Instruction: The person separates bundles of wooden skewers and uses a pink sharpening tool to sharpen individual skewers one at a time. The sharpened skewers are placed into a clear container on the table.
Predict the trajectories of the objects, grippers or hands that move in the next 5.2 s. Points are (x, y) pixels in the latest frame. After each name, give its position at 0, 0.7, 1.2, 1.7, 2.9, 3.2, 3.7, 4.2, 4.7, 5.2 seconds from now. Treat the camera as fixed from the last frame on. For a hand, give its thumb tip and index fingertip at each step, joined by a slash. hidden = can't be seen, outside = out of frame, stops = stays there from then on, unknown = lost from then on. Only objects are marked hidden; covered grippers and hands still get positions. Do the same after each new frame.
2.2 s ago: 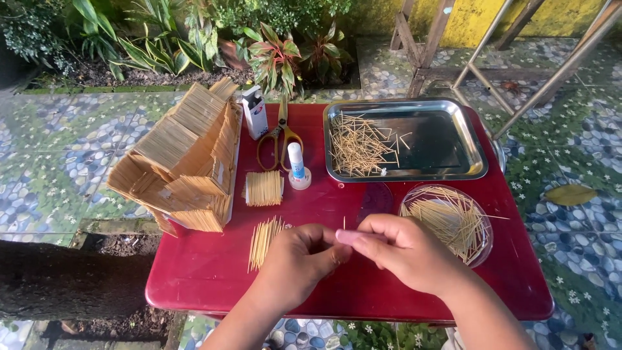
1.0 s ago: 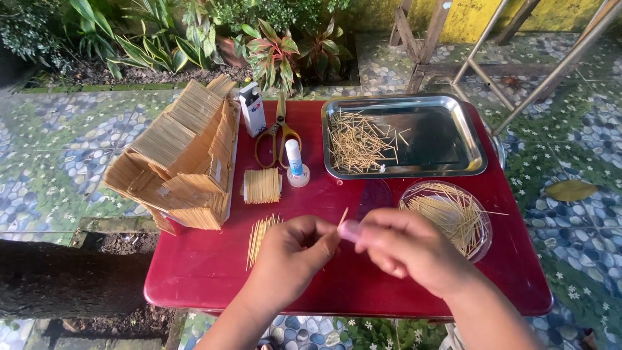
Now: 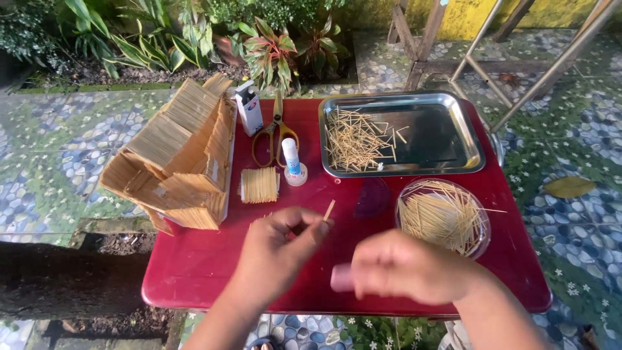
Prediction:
pink sharpening stone: (348, 278) (387, 207) (446, 201) (431, 206) (394, 198) (386, 198) (362, 221) (372, 214) (351, 226) (360, 201)
thin wooden skewer: hidden hidden hidden hidden (371, 202) (363, 205) (350, 246) (347, 235) (340, 216) (334, 219)
thin wooden skewer: hidden hidden hidden hidden (375, 236) (353, 241) (335, 224) (337, 259) (328, 250) (326, 250)
left hand: (324, 226)/(327, 228) (239, 242)/(238, 256) (288, 218)/(279, 231) (306, 225)/(287, 246) (354, 244)/(353, 237) (358, 250)/(360, 247) (338, 229)/(345, 227) (349, 243)/(351, 244) (335, 227)/(340, 234) (329, 222)/(339, 241)
right hand: (344, 276)/(365, 294) (383, 211)/(381, 234) (431, 214)/(435, 207) (423, 220)/(437, 202) (375, 212)/(375, 208) (367, 211)/(375, 215) (345, 236)/(343, 236) (350, 224)/(352, 232) (347, 220)/(349, 245) (355, 208)/(345, 216)

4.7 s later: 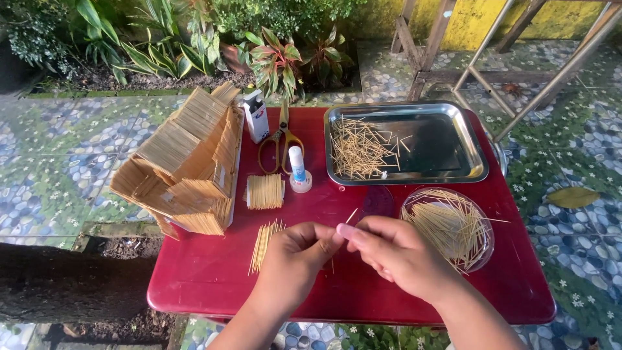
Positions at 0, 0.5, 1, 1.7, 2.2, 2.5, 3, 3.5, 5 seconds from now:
pink sharpening stone: (356, 235) (365, 210) (367, 222) (365, 233) (354, 241) (360, 234) (359, 242) (361, 233) (375, 215)
thin wooden skewer: (345, 225) (339, 227) (339, 229) (342, 236) (326, 225) (322, 227) (340, 231) (346, 233) hidden
left hand: (340, 235)/(345, 243) (334, 231)/(344, 250) (332, 232)/(345, 255) (336, 235)/(335, 242) (329, 228)/(332, 240) (322, 224)/(325, 233) (341, 243)/(344, 234) (343, 245)/(348, 233) (261, 243)/(255, 236)
right hand: (353, 230)/(354, 254) (360, 218)/(350, 225) (367, 220)/(366, 242) (351, 243)/(357, 247) (343, 248)/(346, 260) (349, 240)/(347, 252) (349, 245)/(358, 262) (352, 236)/(353, 247) (370, 221)/(370, 234)

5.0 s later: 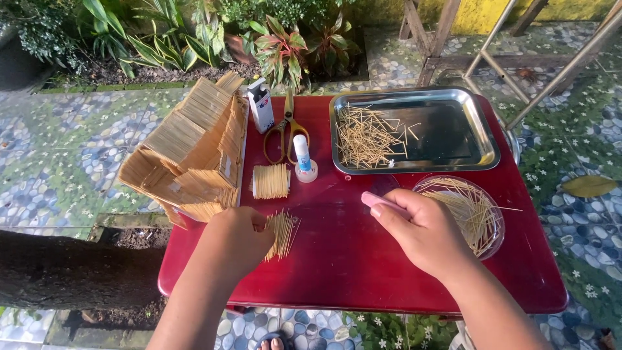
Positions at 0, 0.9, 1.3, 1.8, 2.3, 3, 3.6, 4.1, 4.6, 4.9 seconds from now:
pink sharpening stone: (383, 204) (370, 217) (372, 215) (368, 232) (373, 203) (382, 200) (368, 221) (368, 233) (372, 208) (381, 208)
thin wooden skewer: hidden hidden (344, 214) (356, 227) (347, 227) (349, 228) (347, 228) (354, 225) (349, 229) (352, 230)
left hand: (269, 233)/(263, 226) (331, 216)/(339, 222) (338, 226)/(346, 213) (350, 237)/(357, 242) (341, 234)/(351, 240) (341, 231)/(344, 242) (340, 229)/(337, 233) (350, 236)/(355, 237) (345, 234)/(351, 245) (348, 237)/(355, 242)
right hand: (378, 210)/(378, 223) (364, 220)/(347, 216) (365, 220)/(352, 219) (363, 231)/(356, 241) (367, 216)/(367, 232) (381, 209)/(366, 200) (365, 227)/(348, 219) (362, 235)/(367, 252) (368, 220)/(359, 225) (379, 218)/(362, 208)

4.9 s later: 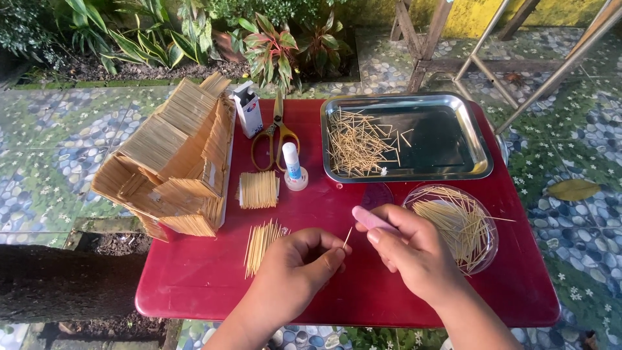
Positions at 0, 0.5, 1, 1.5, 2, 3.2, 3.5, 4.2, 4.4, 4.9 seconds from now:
pink sharpening stone: (374, 222) (376, 230) (374, 233) (380, 224) (398, 212) (447, 218) (456, 217) (456, 213) (456, 212) (445, 222)
left hand: (340, 252)/(347, 257) (346, 258)/(348, 264) (347, 260)/(346, 267) (233, 252)/(228, 259) (253, 255)/(254, 267) (292, 231)/(288, 230) (294, 230)/(299, 228) (297, 227)/(302, 221) stops
right hand: (373, 233)/(354, 221) (357, 249)/(355, 227) (356, 248)/(358, 236) (367, 236)/(369, 234) (383, 227)/(386, 224) (433, 224)/(461, 244) (442, 215)/(477, 243) (441, 224)/(468, 241) (443, 221)/(468, 241) (433, 234)/(466, 248)

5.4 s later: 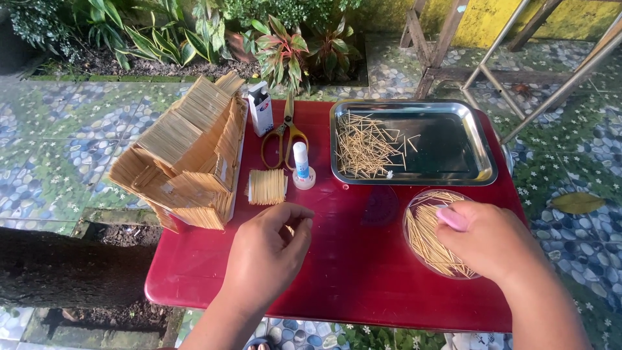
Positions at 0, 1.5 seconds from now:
pink sharpening stone: (452, 219) (355, 240)
left hand: (306, 225)/(310, 220) (344, 245)/(342, 247)
right hand: (442, 226)/(461, 246) (352, 243)/(345, 252)

